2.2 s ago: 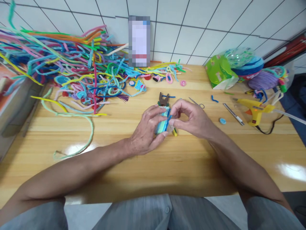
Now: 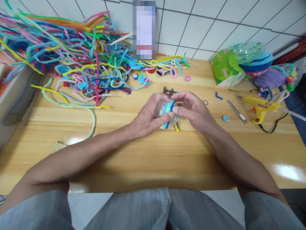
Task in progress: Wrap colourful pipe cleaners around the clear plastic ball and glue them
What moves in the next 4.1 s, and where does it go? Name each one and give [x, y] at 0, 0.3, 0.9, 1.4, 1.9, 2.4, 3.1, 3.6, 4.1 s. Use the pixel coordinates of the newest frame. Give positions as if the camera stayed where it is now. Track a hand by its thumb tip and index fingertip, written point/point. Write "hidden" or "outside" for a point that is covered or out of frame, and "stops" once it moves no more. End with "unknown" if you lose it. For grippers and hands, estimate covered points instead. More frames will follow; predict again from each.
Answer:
clear plastic ball wrapped in blue and green pipe cleaners: [168, 114] [162, 106] [162, 110] [165, 112] [169, 111] [168, 112] [169, 114] [167, 113] [169, 114]
left hand: [172, 115]/[170, 103] [164, 93]/[159, 92] [164, 96]/[160, 93] [168, 104]/[168, 100] [172, 108]/[172, 98] [171, 113]/[171, 98] [171, 118]/[173, 101] [167, 119]/[171, 99] [170, 126]/[175, 103]
right hand: [170, 109]/[171, 100] [171, 109]/[173, 93] [162, 123]/[166, 96] [163, 122]/[167, 96] [172, 119]/[167, 97] [169, 120]/[167, 100] [170, 120]/[169, 103] [169, 120]/[167, 102] [172, 120]/[170, 104]

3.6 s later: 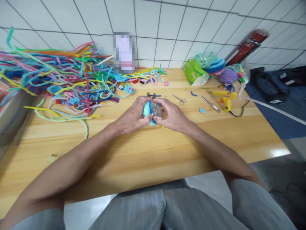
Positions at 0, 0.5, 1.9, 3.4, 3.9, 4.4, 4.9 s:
yellow hot glue gun: [226, 97] [226, 97] [226, 97] [183, 111] stops
left hand: [153, 117]/[154, 101] [156, 123]/[157, 103] [154, 115]/[154, 100] [157, 117]/[157, 98] [159, 119]/[158, 98] [155, 104]/[157, 99] [154, 106]/[156, 99]
right hand: [155, 118]/[151, 103] [157, 117]/[154, 104] [213, 108]/[217, 106] [176, 117]/[177, 118] [176, 116]/[178, 120] [175, 118]/[178, 121] [176, 118]/[173, 120]

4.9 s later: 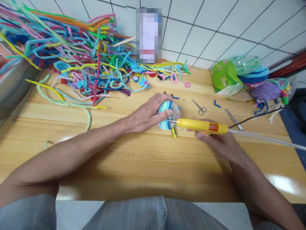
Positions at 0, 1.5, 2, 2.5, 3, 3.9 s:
yellow hot glue gun: [203, 127] [203, 127] [203, 126] [203, 126] [203, 127] [218, 123]
right hand: [194, 133]/[189, 133] [193, 133]/[190, 133] [193, 131]/[191, 133] [192, 131]/[191, 131] [192, 133]/[193, 135] [208, 130]/[207, 131]

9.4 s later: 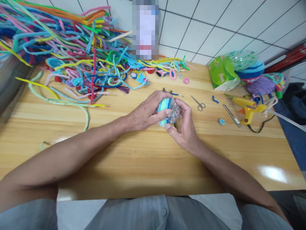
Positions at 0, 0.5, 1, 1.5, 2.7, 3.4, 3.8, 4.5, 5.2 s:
right hand: [164, 125]/[175, 101] [164, 123]/[174, 101] [165, 121]/[174, 102] [165, 122]/[174, 102] [163, 124]/[174, 102] [178, 118]/[181, 112] [189, 111]/[182, 119] [183, 107]/[188, 109] [166, 125]/[176, 106]

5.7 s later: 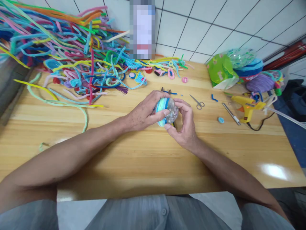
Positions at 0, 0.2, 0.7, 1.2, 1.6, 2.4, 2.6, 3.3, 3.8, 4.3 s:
left hand: [168, 113]/[172, 100] [168, 114]/[172, 100] [168, 114]/[171, 100] [167, 115]/[170, 100] [166, 115]/[170, 101] [168, 125]/[173, 105] [167, 126]/[172, 104] [168, 120]/[171, 96] [172, 109]/[169, 92] [170, 116]/[170, 92]
right hand: [163, 125]/[174, 105] [163, 123]/[174, 105] [162, 124]/[174, 105] [163, 124]/[174, 104] [162, 124]/[172, 104] [167, 126]/[170, 107] [166, 125]/[167, 109] [174, 121]/[167, 110] [175, 111]/[171, 100] [174, 113]/[172, 102]

